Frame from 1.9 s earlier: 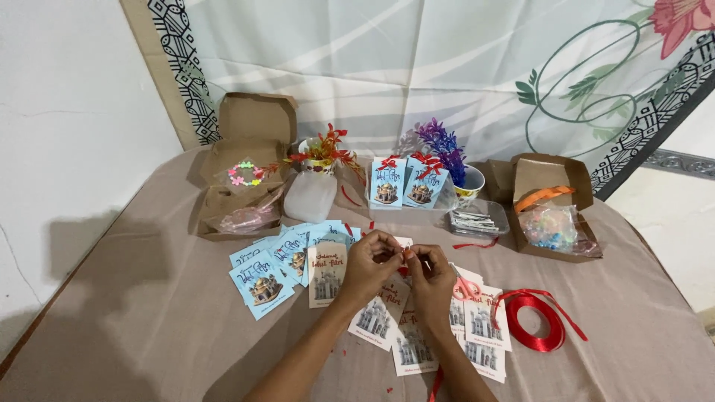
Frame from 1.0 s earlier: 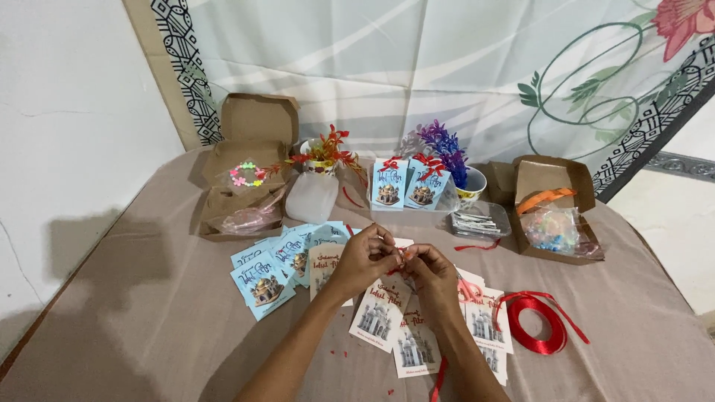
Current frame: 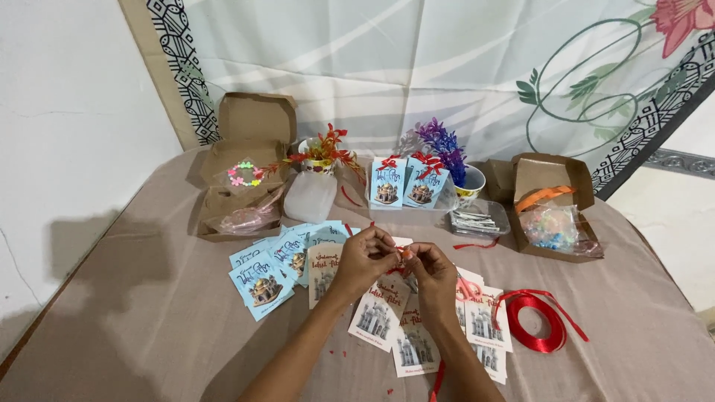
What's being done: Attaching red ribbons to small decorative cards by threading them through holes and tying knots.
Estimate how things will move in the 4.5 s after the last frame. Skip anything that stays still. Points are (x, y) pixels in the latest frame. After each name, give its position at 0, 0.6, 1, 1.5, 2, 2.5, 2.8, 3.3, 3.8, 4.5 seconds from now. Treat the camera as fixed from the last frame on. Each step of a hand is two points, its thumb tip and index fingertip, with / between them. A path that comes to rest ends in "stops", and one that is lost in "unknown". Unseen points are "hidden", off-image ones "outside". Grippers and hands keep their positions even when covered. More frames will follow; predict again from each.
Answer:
left hand: (399, 258)/(394, 246) (398, 259)/(404, 251) (404, 258)/(404, 253) (396, 258)/(401, 253) (405, 260)/(406, 253) (403, 256)/(401, 249) (401, 256)/(400, 251) (401, 257)/(399, 252) (406, 260)/(405, 245) (407, 257)/(404, 260)

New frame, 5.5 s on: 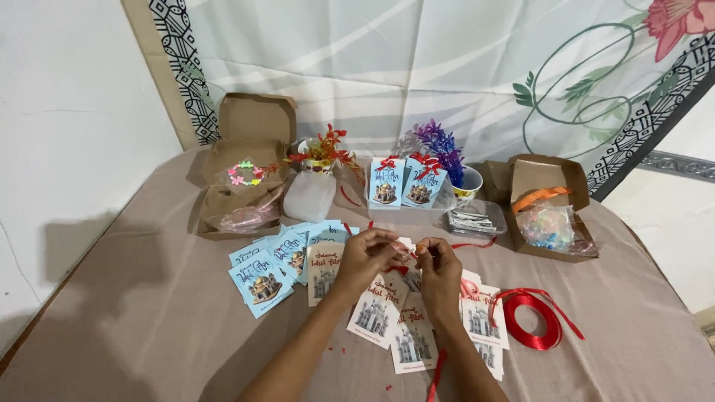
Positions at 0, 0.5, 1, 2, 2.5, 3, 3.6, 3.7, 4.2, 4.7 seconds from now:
small red ribbon bow: (399, 269) (399, 269) (399, 269) (399, 269) (396, 268) (394, 255) (394, 241) (396, 240) (399, 245) (403, 248)
small thin twist tie: (410, 251) (406, 250) (401, 247) (418, 238) (421, 237) (419, 236) (407, 243) (406, 243) (402, 243) (400, 242)
left hand: (400, 246)/(399, 238) (400, 250)/(395, 239) (400, 254)/(395, 241) (389, 267)/(393, 256) (387, 265)/(391, 261) (384, 256)/(388, 259) (390, 247)/(388, 238) (391, 247)/(389, 238) (395, 247)/(395, 243) (396, 249)/(396, 245)
right hand: (424, 250)/(417, 250) (417, 245)/(413, 241) (404, 250)/(402, 249) (419, 247)/(416, 250) (422, 246)/(417, 248) (419, 245)/(415, 251) (410, 253)/(406, 254) (409, 254)/(404, 256) (400, 259)/(397, 263) (400, 255)/(398, 256)

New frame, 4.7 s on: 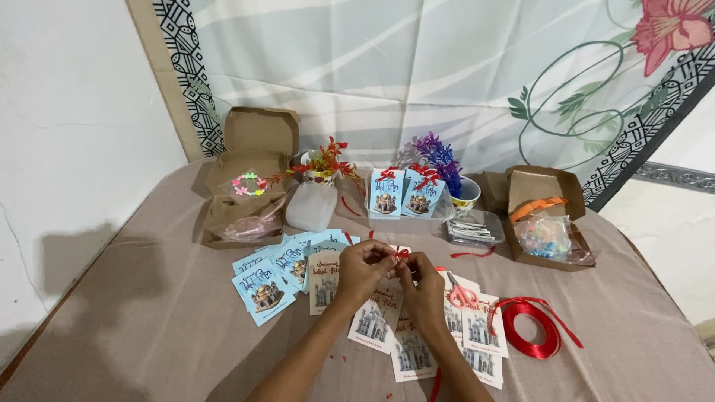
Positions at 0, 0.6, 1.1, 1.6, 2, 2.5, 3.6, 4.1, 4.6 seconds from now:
small red ribbon bow: (402, 256) (405, 260) (400, 260) (398, 258) (401, 262) (398, 263) (386, 268) (389, 270) (392, 268)
right hand: (400, 263)/(398, 264) (405, 263)/(410, 249) (402, 264)/(400, 258) (402, 263)/(401, 259) (402, 262)/(401, 260) (402, 264)/(402, 257) (392, 266)/(389, 268) stops

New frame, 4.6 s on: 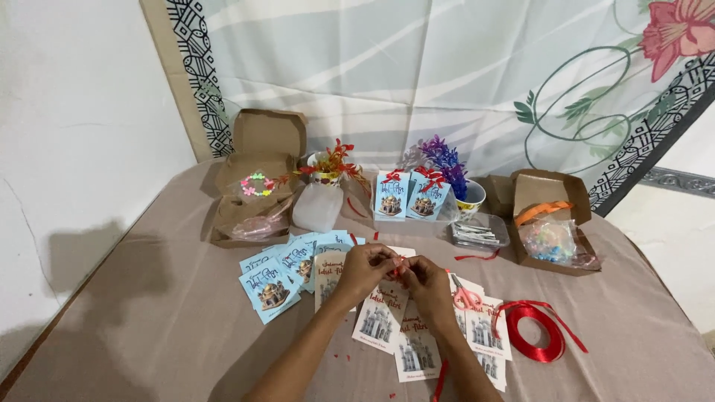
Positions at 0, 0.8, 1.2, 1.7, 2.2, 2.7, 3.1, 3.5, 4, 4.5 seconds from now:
cream greeting card with mosque picture: (381, 316) (381, 298) (388, 246) (395, 247) (401, 244) (398, 244) (408, 245) (407, 242) (409, 239) (413, 236)
small red ribbon bow: (398, 269) (405, 267) (402, 264) (408, 267) (409, 265) (412, 264) (425, 262) (426, 260) (420, 258) (418, 256)
left hand: (397, 260)/(400, 257) (377, 281)/(382, 255) (390, 251)/(388, 241) (395, 255)/(397, 244) (396, 249)/(405, 242) (402, 254)/(400, 245) (409, 253)/(409, 246) (412, 249)/(410, 252) (409, 246)/(406, 251) (412, 241)/(411, 246)
right hand: (401, 268)/(397, 270) (413, 261)/(408, 266) (408, 262)/(402, 263) (402, 264)/(400, 265) (413, 258)/(408, 260) (413, 258)/(412, 260) (421, 260)/(420, 262) (418, 255)/(415, 258) (416, 256)/(411, 252) (418, 255)/(411, 253)

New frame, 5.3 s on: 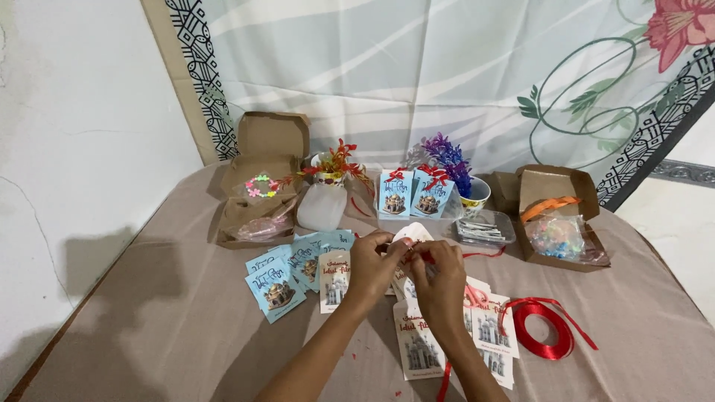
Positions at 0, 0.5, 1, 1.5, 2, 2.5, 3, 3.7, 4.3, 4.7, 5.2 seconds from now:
cream greeting card with mosque picture: (411, 237) (413, 236) (419, 235) (419, 236) (420, 237) (423, 240) (420, 232) (421, 234) (422, 235) (423, 237) (428, 235)
small red ribbon bow: (422, 256) (417, 254) (432, 257) (438, 263) (440, 265) (443, 265) (442, 255) (446, 258) (448, 259) (447, 258) (447, 265)
left hand: (409, 237)/(399, 258) (410, 239)/(411, 251) (415, 243)/(417, 243) (418, 244)/(414, 241) (419, 246)/(416, 245) (420, 246)/(419, 250) (415, 239)/(410, 253) (422, 243)/(419, 239) (425, 245)/(421, 243) (425, 246)/(419, 248) (425, 243)/(426, 241)
right hand: (416, 257)/(412, 255) (416, 252)/(415, 248) (426, 248)/(424, 248) (424, 248)/(423, 248) (428, 247)/(428, 248) (428, 248)/(426, 250) (434, 243)/(429, 239) stops

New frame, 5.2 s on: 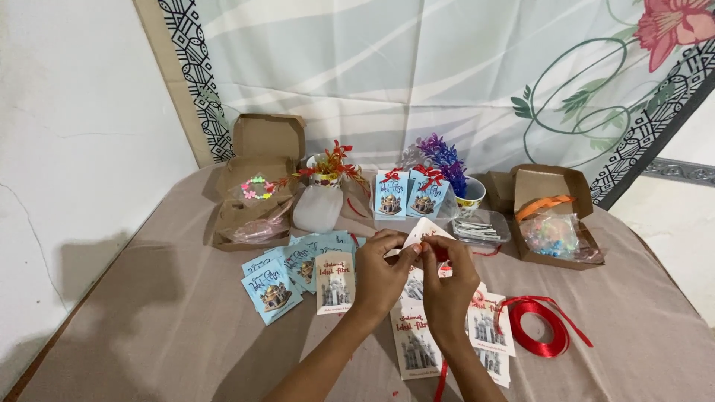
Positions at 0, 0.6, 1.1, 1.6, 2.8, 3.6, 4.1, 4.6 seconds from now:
right hand: (425, 246)/(426, 238) (429, 246)/(429, 244) (434, 250)/(433, 247) (439, 252)/(436, 252) (431, 249)/(427, 248) (430, 250)/(428, 249) (429, 249)/(430, 250) (430, 248)/(424, 250)

